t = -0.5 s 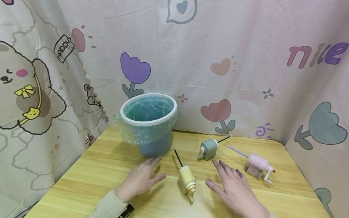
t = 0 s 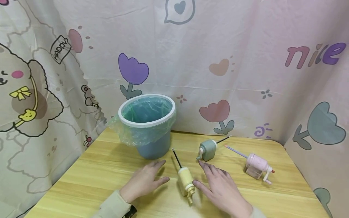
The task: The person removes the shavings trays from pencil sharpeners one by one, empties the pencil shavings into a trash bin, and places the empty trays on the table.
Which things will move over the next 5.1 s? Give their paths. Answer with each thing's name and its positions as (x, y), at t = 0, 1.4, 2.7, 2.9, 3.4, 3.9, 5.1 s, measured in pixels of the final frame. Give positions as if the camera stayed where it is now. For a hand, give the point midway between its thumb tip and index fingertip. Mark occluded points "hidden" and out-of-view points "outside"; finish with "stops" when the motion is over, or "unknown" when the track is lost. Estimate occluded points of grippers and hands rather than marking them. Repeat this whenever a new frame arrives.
yellow pencil sharpener with black pencil: (186, 181) (186, 180) (186, 178) (188, 177) (196, 173) (202, 166) (200, 162)
clear yellowish shavings tray: (182, 187) (182, 187) (183, 185) (184, 184) (192, 181) (197, 175) (195, 171)
left hand: (163, 172) (172, 179) (164, 182) (164, 182) (166, 181) (171, 174) (185, 165)
right hand: (193, 172) (184, 180) (185, 180) (186, 179) (194, 175) (199, 168) (198, 163)

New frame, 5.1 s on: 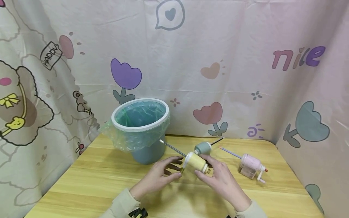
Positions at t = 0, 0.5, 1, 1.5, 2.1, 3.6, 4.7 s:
yellow pencil sharpener with black pencil: (195, 164) (192, 167) (191, 168) stops
clear yellowish shavings tray: (190, 173) (187, 177) (187, 179) stops
left hand: (180, 168) (181, 171) (179, 174) (178, 177) stops
right hand: (193, 164) (190, 167) (188, 170) (188, 172) stops

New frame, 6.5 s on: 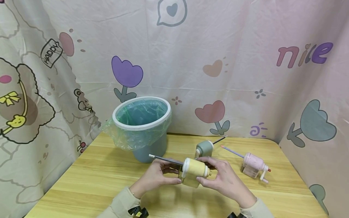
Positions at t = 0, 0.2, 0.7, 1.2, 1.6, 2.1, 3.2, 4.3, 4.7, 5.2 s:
yellow pencil sharpener with black pencil: (195, 170) (195, 170) (194, 170) (195, 170) (195, 170) (202, 165) (207, 165) (201, 179) (200, 181) (199, 182)
clear yellowish shavings tray: (189, 180) (189, 180) (188, 180) (188, 180) (187, 178) (182, 169) (180, 166) (179, 164) stops
left hand: (179, 176) (179, 176) (179, 176) (179, 176) (178, 175) (173, 170) (171, 168) stops
right hand: (193, 172) (193, 172) (193, 173) (193, 173) (193, 173) (200, 168) (206, 167) (201, 180) (200, 183) (199, 185)

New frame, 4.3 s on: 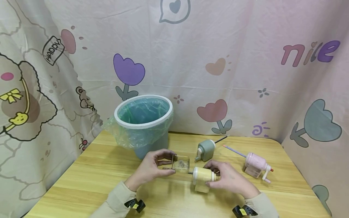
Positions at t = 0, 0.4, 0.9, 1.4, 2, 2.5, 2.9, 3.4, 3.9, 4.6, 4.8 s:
yellow pencil sharpener with black pencil: (203, 178) (202, 181) (201, 181) (201, 183) (201, 184) stops
clear yellowish shavings tray: (181, 163) (180, 163) (180, 162) (180, 162) (180, 162) (179, 161) (173, 157) (161, 148) (145, 135) (127, 119) (124, 116)
left hand: (172, 165) (172, 165) (172, 165) (171, 165) (171, 164) (170, 163) (164, 159) (151, 150) (133, 136) (115, 121) (112, 117)
right hand: (202, 180) (201, 183) (201, 184) (200, 185) (200, 187) (200, 187) (199, 180) (196, 164) (188, 140) (171, 120) (169, 116)

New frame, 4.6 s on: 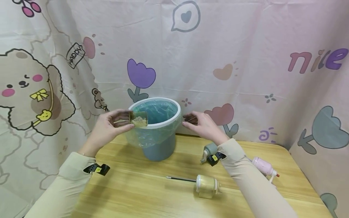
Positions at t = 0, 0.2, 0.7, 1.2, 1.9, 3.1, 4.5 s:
clear yellowish shavings tray: (139, 119) (136, 116) (133, 110) (136, 109) (141, 108) (143, 109) (143, 111)
left hand: (128, 120) (125, 116) (122, 110) (126, 109) (133, 107) (138, 108) (137, 111)
right hand: (179, 121) (177, 118) (173, 116) stops

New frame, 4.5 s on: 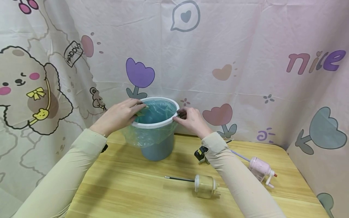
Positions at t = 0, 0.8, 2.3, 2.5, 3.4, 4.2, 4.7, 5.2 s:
clear yellowish shavings tray: (142, 111) (143, 110) (161, 147) (165, 157) (173, 180) (173, 193) (177, 194) (179, 193)
left hand: (136, 110) (137, 111) (150, 150) (156, 160) (166, 183) (165, 194) (169, 197) (172, 195)
right hand: (171, 116) (171, 116) (181, 124) (184, 125) (193, 131) (200, 132) (202, 134) (204, 134)

